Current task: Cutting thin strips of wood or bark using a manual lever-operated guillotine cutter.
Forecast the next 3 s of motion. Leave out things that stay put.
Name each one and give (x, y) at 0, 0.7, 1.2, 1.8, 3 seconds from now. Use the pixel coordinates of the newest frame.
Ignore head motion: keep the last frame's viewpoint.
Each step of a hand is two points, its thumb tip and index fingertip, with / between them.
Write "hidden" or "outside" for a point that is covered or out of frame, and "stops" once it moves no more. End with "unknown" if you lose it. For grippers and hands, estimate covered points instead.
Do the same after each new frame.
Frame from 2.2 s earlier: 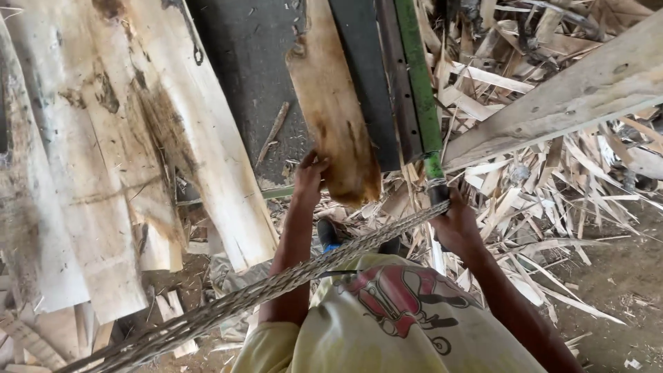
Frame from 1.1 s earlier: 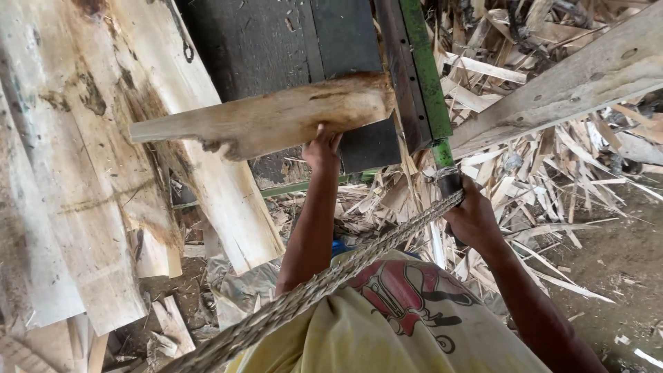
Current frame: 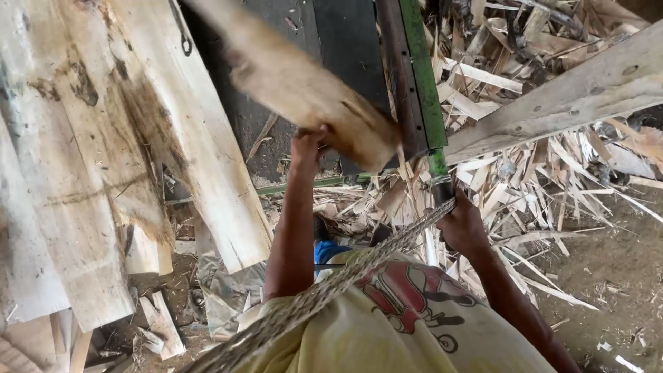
green guillotine cutter lever: (423, 93) (416, 89) (424, 90) (435, 90) (385, 44)
tapered brown-stained veneer piece: (300, 88) (325, 94) (308, 105) (342, 91) (327, 144)
left hand: (323, 128)/(321, 122) (317, 179)/(302, 182) (257, 183)/(244, 165) (260, 89)/(250, 79) (298, 205)/(298, 191)
right hand: (435, 214)/(441, 190) (430, 219)/(433, 203) (433, 218)/(445, 200) (445, 211)/(454, 189) (411, 200)/(425, 192)

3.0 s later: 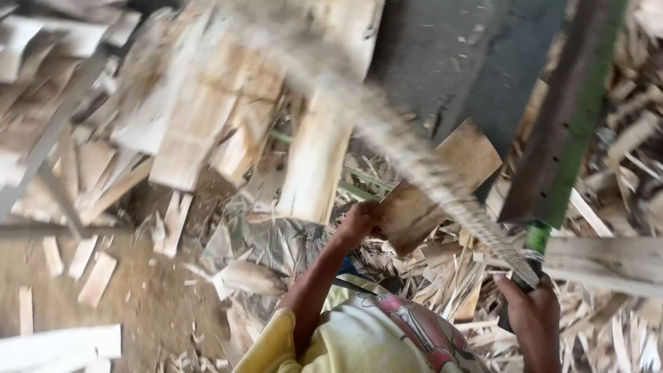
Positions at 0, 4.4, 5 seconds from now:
green guillotine cutter lever: (565, 140) (646, 170) (646, 170)
thin pale wood sliver: hidden outside (512, 75)
right hand: (500, 277)/(514, 279) outside (559, 166)/(563, 157)

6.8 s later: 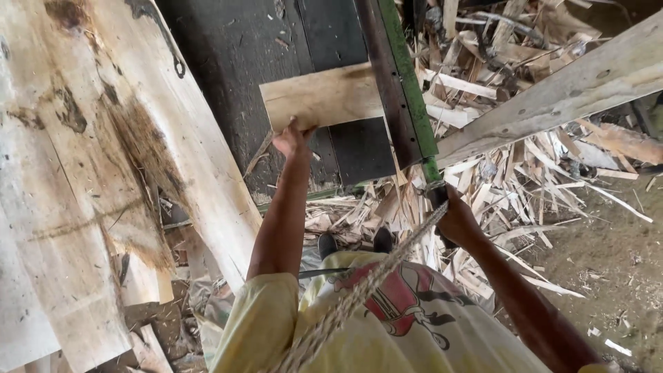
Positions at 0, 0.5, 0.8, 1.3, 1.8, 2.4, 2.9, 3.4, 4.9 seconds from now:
green guillotine cutter lever: (406, 98) (397, 103) (412, 101) (420, 85) (410, 92) (404, 88) (390, 103) (376, 102) (386, 89)
small tan veneer piece: (323, 98) (322, 100) (317, 101) (325, 94) (319, 104) (320, 88) (332, 86) (329, 80) (316, 143)
left hand: (294, 114)/(292, 122) (295, 119)/(289, 126) (293, 125)/(293, 122) (297, 145)/(288, 120) (330, 145)/(299, 143) (321, 123)/(304, 116) (333, 119)/(314, 112) (328, 117)/(312, 110) (305, 182)/(295, 174)
right hand: (429, 208)/(442, 185) (420, 216)/(427, 196) (426, 220)/(433, 204) (436, 206)/(447, 193) (428, 207)/(441, 193) (428, 212)/(442, 184) (418, 216)/(428, 189) (407, 216)/(415, 199) (429, 201)/(422, 189)

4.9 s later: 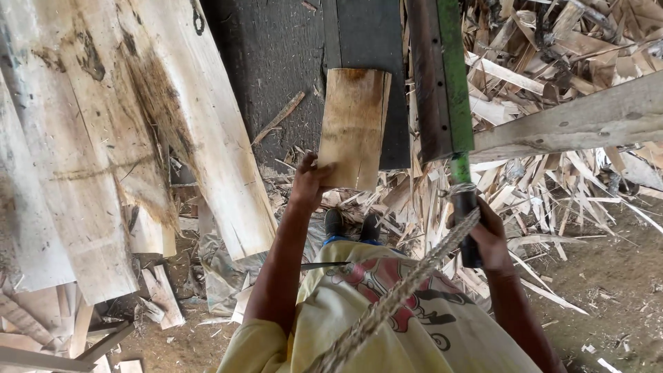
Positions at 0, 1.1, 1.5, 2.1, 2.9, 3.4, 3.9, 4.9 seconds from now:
green guillotine cutter lever: (449, 93) (466, 111) stops
small tan veneer piece: (353, 128) (370, 170) (314, 143) (359, 107) (337, 115) (351, 162) (177, 210) hidden
large split knotted veneer sheet: (116, 62) (116, 62) (116, 62) (116, 62) (116, 62) (116, 62) (116, 62) (45, 103)
left hand: (333, 166)/(325, 155) (362, 204)/(361, 196) (316, 178)/(312, 172) (365, 162)/(346, 125) (315, 162)/(315, 163) (328, 221)/(326, 205) (197, 264)/(204, 248) (121, 291)/(125, 282)
right hand: (459, 218)/(453, 202) (424, 188)/(410, 186) (440, 201)/(433, 199) (461, 210)/(451, 202) (453, 216)/(439, 203) (354, 211)/(353, 200) (234, 239)/(233, 230) (285, 182)/(304, 157)

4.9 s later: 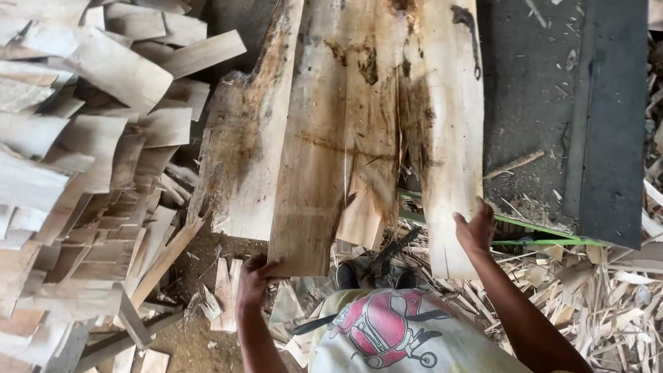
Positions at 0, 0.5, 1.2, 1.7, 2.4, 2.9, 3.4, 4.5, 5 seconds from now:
large split knotted veneer sheet: (385, 78) (380, 79) (409, 61) (476, 60) (525, 134) (528, 149) (568, 144) (651, 75) (642, 66)
left hand: (278, 261)/(275, 256) (278, 219)/(276, 216) (303, 211)/(303, 210) (337, 205)/(339, 205) (407, 250)/(391, 235) (408, 227)/(393, 216) (478, 243)/(458, 221) (636, 248)/(649, 229) (511, 212)/(515, 196)
right hand: (451, 212)/(477, 195) (463, 219)/(489, 212) (499, 233)/(501, 228) (566, 252)/(566, 245) (584, 302)/(576, 293) (587, 321)/(597, 310) (604, 323)/(601, 322) (556, 281)/(542, 279) (565, 276)/(550, 273)

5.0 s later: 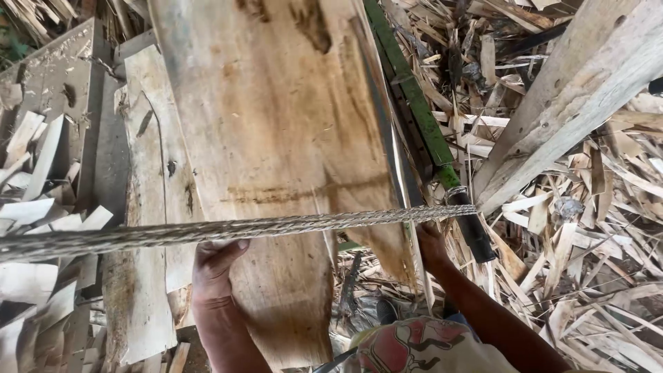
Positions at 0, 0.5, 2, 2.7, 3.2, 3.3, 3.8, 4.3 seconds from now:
large split knotted veneer sheet: (306, 83) (316, 149) (345, 139) (344, 126) (358, 131) (353, 137) (343, 120) (345, 122)
left hand: (242, 245)/(238, 233) (270, 262)/(268, 256) (280, 261)/(276, 244) (304, 238)/(305, 230) (327, 222)/(328, 215) (326, 221)/(327, 215) (319, 205)/(318, 207) (320, 186)/(320, 185)
right hand: (415, 230)/(410, 232) (456, 220)/(462, 226) (511, 259)/(508, 256) (460, 213)/(452, 198) (440, 228)/(442, 193) (440, 230)/(442, 196) (437, 228)/(438, 196) (445, 224)/(450, 192)

